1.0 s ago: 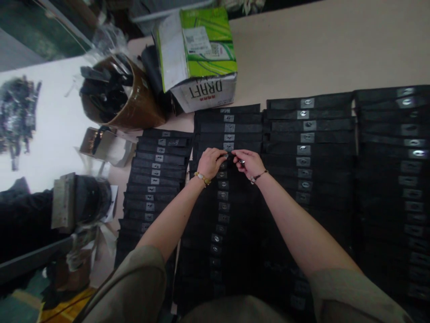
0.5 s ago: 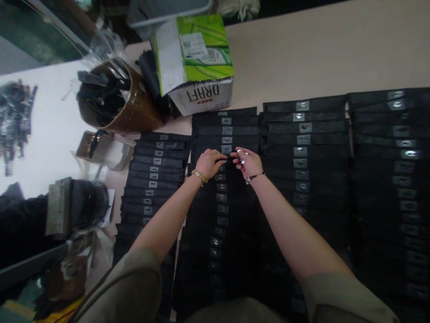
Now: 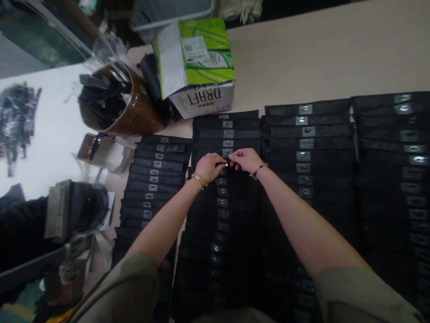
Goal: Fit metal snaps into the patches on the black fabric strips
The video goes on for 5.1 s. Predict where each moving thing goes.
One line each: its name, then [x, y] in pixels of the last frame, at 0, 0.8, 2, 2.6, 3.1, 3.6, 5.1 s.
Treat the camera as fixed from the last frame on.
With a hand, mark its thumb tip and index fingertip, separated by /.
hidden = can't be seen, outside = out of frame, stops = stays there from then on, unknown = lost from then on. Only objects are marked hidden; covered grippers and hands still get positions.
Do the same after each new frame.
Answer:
left hand: [224, 165]/[227, 163] [231, 157]/[232, 155] [225, 153]/[231, 146] [231, 148]/[231, 147] [229, 145]/[230, 142] [228, 145]/[230, 137] [232, 140]/[233, 139]
right hand: [229, 156]/[230, 161] [228, 155]/[231, 159] [234, 150]/[233, 153] [236, 149]/[235, 151] stops

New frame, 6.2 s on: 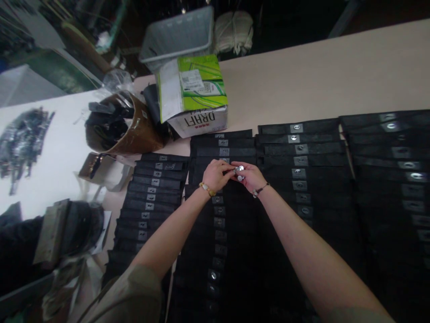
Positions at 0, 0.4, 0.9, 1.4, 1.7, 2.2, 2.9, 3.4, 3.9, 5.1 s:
round metal snap: hidden hidden [231, 169] [225, 143] stops
round metal snap: hidden hidden hidden hidden [239, 181] [239, 180] [233, 171] [231, 156] [233, 156] hidden
left hand: [234, 172]/[236, 169] [231, 169]/[232, 170] [232, 171]/[234, 168] [223, 144]/[223, 142] [222, 144]/[225, 140] [221, 144]/[224, 138] [231, 177]/[234, 173] [232, 159]/[234, 154] [223, 146]/[224, 142] [219, 137]/[221, 135]
right hand: [234, 173]/[233, 164] [233, 170]/[233, 165] [231, 170]/[232, 166] [237, 166]/[236, 164] [244, 160]/[242, 160] [239, 182]/[239, 179] [231, 173]/[237, 176] [230, 155]/[235, 158] [231, 156]/[235, 159] [229, 157]/[229, 162]

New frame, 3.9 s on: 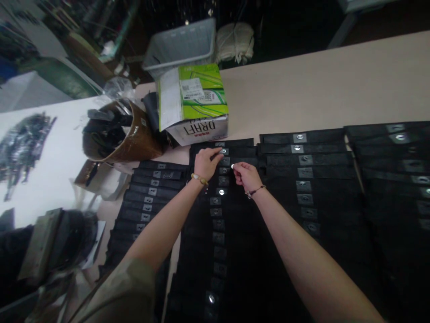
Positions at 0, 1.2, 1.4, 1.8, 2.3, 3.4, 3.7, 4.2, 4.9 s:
left hand: [223, 155]/[224, 150] [219, 145]/[221, 142] stops
right hand: [230, 166]/[235, 169] [229, 167]/[229, 172] [230, 167]/[229, 172] [230, 167]/[230, 172] [230, 167]/[230, 172] [223, 145]/[227, 145] [223, 146]/[226, 146] [225, 147]/[227, 146] [228, 141]/[229, 142]

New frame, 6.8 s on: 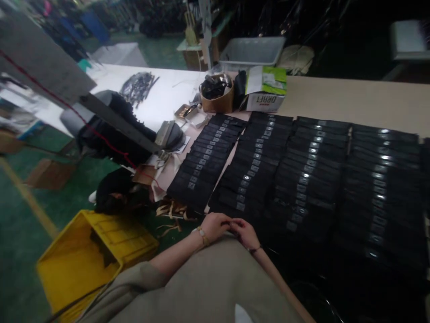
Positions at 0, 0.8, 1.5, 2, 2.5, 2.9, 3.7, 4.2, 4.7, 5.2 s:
left hand: [231, 226]/[235, 223] [190, 186]/[192, 185] [191, 187]/[191, 186] [190, 185]/[192, 185] [189, 185]/[192, 185] [190, 186]/[192, 186] [188, 185]/[191, 183] [187, 191]/[190, 193] [190, 183]/[191, 183] [188, 188]/[191, 187]
right hand: [230, 223]/[231, 222] [193, 187]/[195, 189] [192, 186]/[193, 188] [193, 186]/[194, 188] [192, 186]/[194, 188] [192, 186]/[194, 188] [191, 185]/[193, 180] [197, 180]/[192, 179] [190, 182]/[190, 183] [186, 186]/[188, 188]

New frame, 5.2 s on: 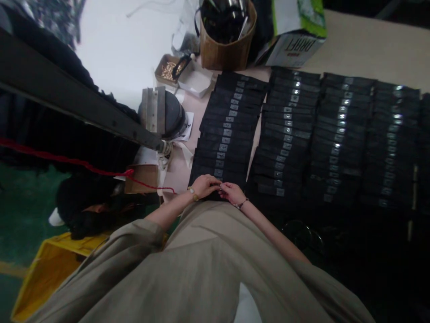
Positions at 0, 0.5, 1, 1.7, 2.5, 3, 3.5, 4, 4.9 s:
handful of metal snaps: hidden [227, 186] [227, 186] [226, 185] [226, 185] [227, 185] [229, 178] [230, 172] [230, 172]
left hand: [220, 187]/[223, 185] [219, 174]/[218, 172] [220, 176]/[217, 171] [218, 174]/[218, 172] [217, 171]/[219, 171] [218, 171]/[220, 171] [222, 174]/[224, 171] [219, 165]/[221, 160] [220, 163]/[220, 163]
right hand: [217, 185]/[220, 187] [224, 177]/[224, 179] [224, 180]/[224, 180] [223, 181]/[223, 179] [223, 181]/[224, 179] [222, 181]/[224, 181] [222, 172]/[224, 173] [226, 169]/[228, 165] [227, 167]/[229, 165]

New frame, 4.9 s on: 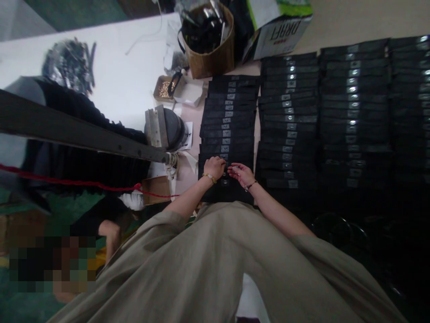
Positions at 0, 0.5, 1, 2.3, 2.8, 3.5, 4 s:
left hand: [224, 165]/[225, 164] [228, 173]/[232, 170] [228, 170]/[230, 167] [229, 171]/[230, 168] [224, 159]/[224, 156] stops
right hand: [232, 167]/[232, 165] [225, 172]/[228, 173] [228, 167]/[228, 171] stops

